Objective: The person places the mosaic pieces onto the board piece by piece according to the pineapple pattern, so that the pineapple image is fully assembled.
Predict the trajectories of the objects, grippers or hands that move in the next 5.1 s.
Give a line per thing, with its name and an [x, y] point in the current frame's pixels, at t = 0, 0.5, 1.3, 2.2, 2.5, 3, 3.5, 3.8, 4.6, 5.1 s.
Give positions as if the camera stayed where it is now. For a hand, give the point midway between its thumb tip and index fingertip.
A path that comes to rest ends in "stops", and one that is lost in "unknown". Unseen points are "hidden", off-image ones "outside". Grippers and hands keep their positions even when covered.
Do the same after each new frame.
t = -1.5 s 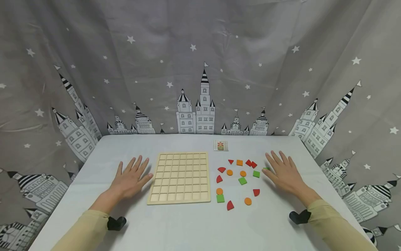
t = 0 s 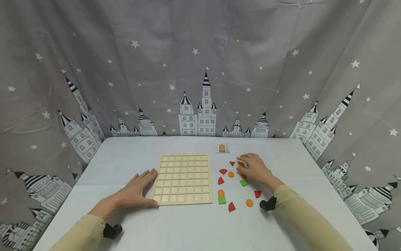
red triangle tile: [232, 164] [232, 164] [232, 161] [231, 161] [231, 160] [226, 159] [194, 161] [186, 162] stops
right hand: [229, 163] [225, 163] [227, 161] [226, 161] [225, 161] [220, 160] [188, 161] [180, 162] stops

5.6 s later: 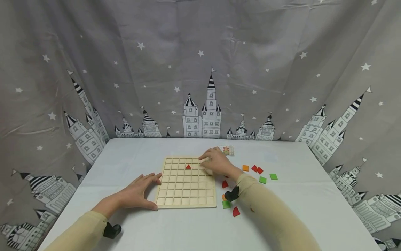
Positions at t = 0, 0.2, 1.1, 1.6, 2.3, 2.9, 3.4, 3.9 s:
orange square tile: [246, 168] [246, 168] [246, 168] [246, 168] [246, 168] [245, 167] [243, 165] [216, 164]
right hand: [193, 161] [204, 160] [245, 168] [241, 168] [240, 168] [240, 168] [237, 166] [211, 164]

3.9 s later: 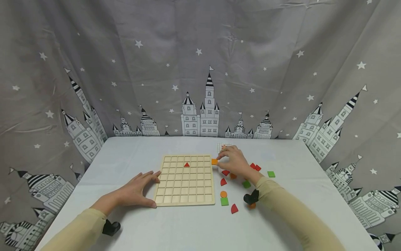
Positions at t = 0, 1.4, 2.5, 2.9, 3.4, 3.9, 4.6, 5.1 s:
orange square tile: [214, 162] [187, 169] stops
right hand: [210, 162] [182, 169] [185, 168] [200, 162] [230, 163] [253, 167] stops

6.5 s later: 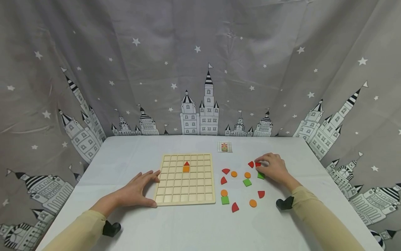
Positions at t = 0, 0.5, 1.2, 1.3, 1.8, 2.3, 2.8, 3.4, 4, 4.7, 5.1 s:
red quarter-circle tile: [258, 165] [258, 164] [259, 164] [259, 164] [245, 158] [212, 158] [196, 165] [193, 167] stops
right hand: [248, 164] [248, 164] [249, 165] [249, 165] [235, 160] [203, 160] [186, 167] [184, 168] [187, 166] [234, 161] [245, 164]

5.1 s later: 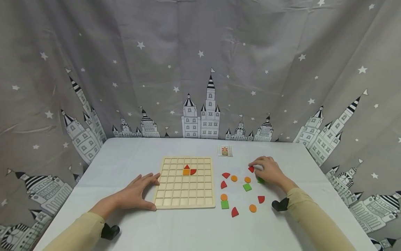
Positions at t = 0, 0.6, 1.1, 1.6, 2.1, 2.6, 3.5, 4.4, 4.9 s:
red quarter-circle tile: [251, 169] [250, 170] [249, 170] [249, 170] [248, 170] [233, 166] [185, 170] [180, 172] [180, 172]
right hand: [245, 168] [242, 169] [243, 169] [244, 170] [243, 170] [227, 167] [180, 169] [175, 172] [175, 170]

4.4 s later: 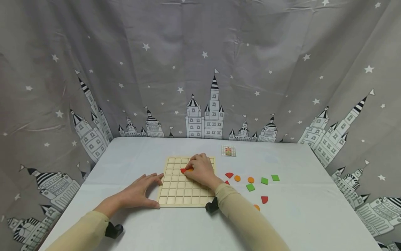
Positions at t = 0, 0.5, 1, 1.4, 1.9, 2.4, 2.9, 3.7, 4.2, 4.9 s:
orange round tile: [251, 180] [251, 180] [251, 180] [251, 180] [251, 180] [251, 180] [251, 179] [250, 180] [248, 179] [214, 173]
right hand: [178, 171] [179, 169] [203, 157] [226, 160] [245, 175] [245, 179] [244, 179] [244, 179] [242, 179] [208, 173]

